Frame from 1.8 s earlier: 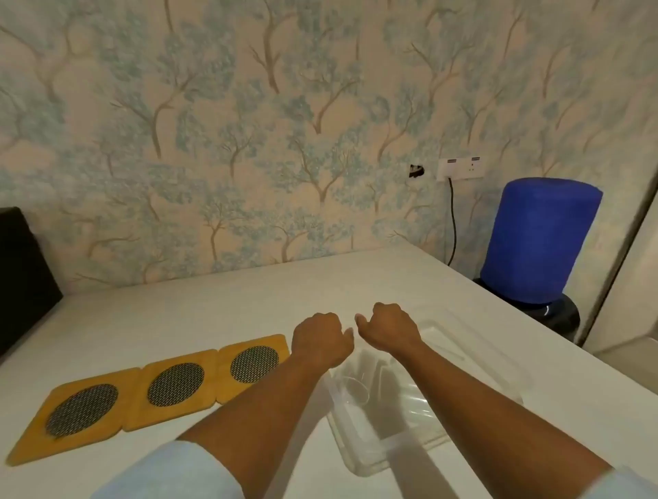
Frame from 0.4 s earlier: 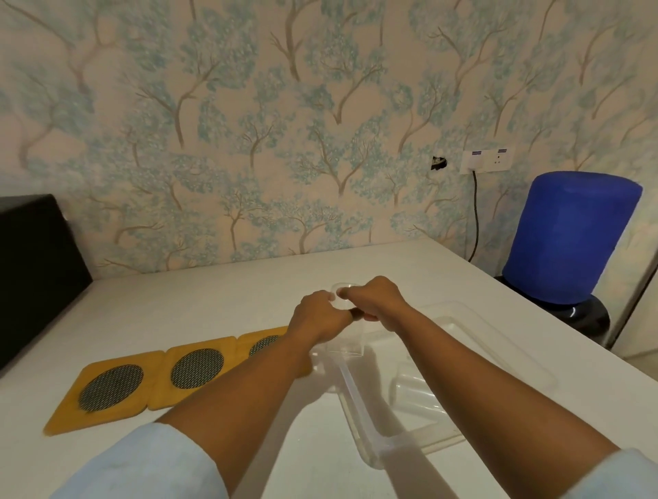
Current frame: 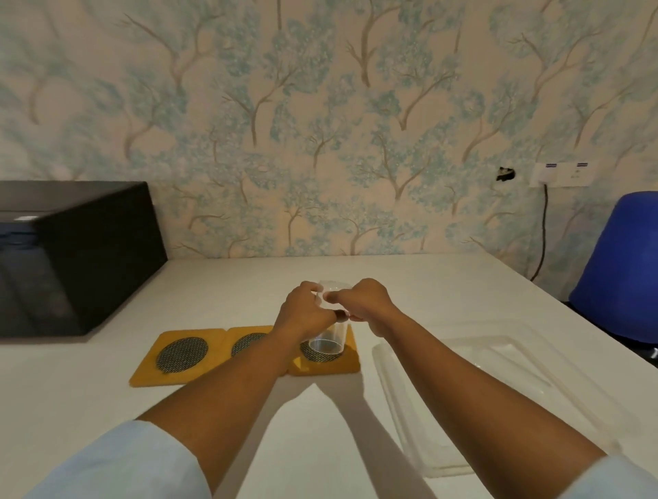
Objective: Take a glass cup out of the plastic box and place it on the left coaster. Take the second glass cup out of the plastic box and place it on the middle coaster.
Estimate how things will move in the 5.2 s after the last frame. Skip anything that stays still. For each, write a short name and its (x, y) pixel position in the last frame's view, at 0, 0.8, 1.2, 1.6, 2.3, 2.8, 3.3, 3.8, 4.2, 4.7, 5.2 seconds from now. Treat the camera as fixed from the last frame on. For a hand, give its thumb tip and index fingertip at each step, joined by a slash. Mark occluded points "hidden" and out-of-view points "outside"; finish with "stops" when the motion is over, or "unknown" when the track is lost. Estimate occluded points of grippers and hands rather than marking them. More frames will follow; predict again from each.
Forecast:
clear glass cup: (328, 320) (198, 318) (178, 329) (177, 330) (174, 335) stops
clear glass cup: (481, 416) (481, 416) (481, 416) (481, 416) (481, 416) (481, 416) (481, 416) (481, 416) (499, 419) (479, 415) (432, 338)
left hand: (349, 314)/(322, 288) (210, 331)/(188, 300) (193, 336)/(167, 309) (190, 333)/(165, 307) (189, 309)/(150, 281) (252, 289)/(235, 262) (358, 304)/(348, 281) (434, 353)/(425, 344) (465, 376)/(450, 375) (462, 371)/(447, 360) (424, 305)/(401, 301)
right hand: (325, 296)/(341, 301) (193, 320)/(213, 307) (180, 323)/(198, 305) (179, 323)/(195, 306) (185, 310)/(207, 298) (270, 289)/(288, 280) (378, 302)/(393, 295) (438, 351)/(459, 359) (470, 418)/(479, 383) (457, 406)/(472, 373) (408, 328)/(435, 315)

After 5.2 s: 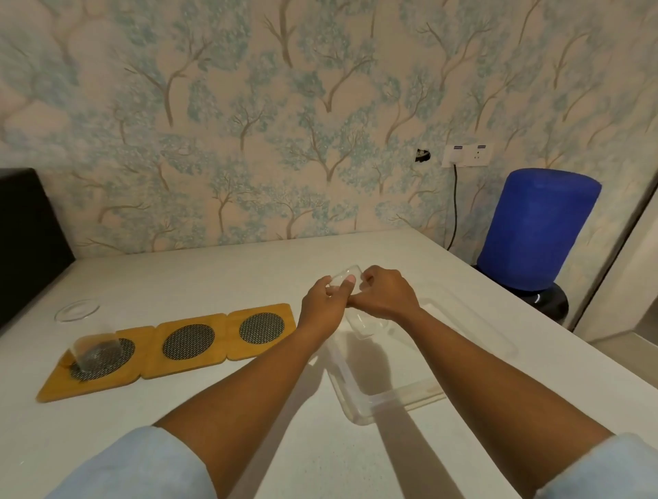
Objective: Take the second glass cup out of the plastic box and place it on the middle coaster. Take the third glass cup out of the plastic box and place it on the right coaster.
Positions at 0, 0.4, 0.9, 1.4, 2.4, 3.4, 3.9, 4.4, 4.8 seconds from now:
clear glass cup: (357, 301) (292, 297) (203, 313) (188, 312) (181, 319) stops
left hand: (350, 274)/(332, 274) (301, 273)/(280, 266) (219, 296)/(196, 284) (206, 300)/(183, 284) (184, 306)/(160, 291) (256, 287)/(247, 264) (352, 291)/(346, 268) (401, 321)/(390, 324) (403, 322)/(404, 326)
right hand: (338, 297)/(362, 283) (283, 292)/(306, 276) (202, 316)/(223, 302) (194, 319)/(208, 302) (185, 321)/(192, 303) (297, 281)/(314, 266) (379, 287)/(394, 275) (413, 325)/(423, 303) (419, 332)/(422, 312)

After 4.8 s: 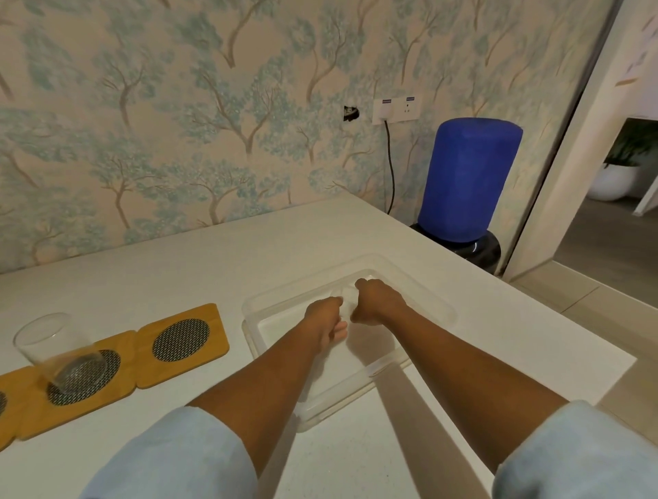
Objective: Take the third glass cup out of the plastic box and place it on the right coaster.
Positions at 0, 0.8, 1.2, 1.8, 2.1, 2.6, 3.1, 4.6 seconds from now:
clear glass cup: (349, 307) (292, 271) (234, 279) (171, 301) (165, 307) (163, 317) (165, 319) (155, 327)
left hand: (340, 304)/(343, 308) (294, 252)/(281, 256) (239, 258)/(222, 256) (176, 276)/(152, 269) (169, 287)/(143, 280) (170, 303)/(141, 293) (170, 309)/(140, 296) (130, 354)/(109, 328)
right hand: (358, 312)/(360, 289) (277, 273)/(305, 252) (217, 281)/(249, 255) (154, 304)/(178, 291) (149, 312)/(177, 282) (154, 326)/(175, 302) (156, 327)/(176, 302) (165, 336)/(171, 302)

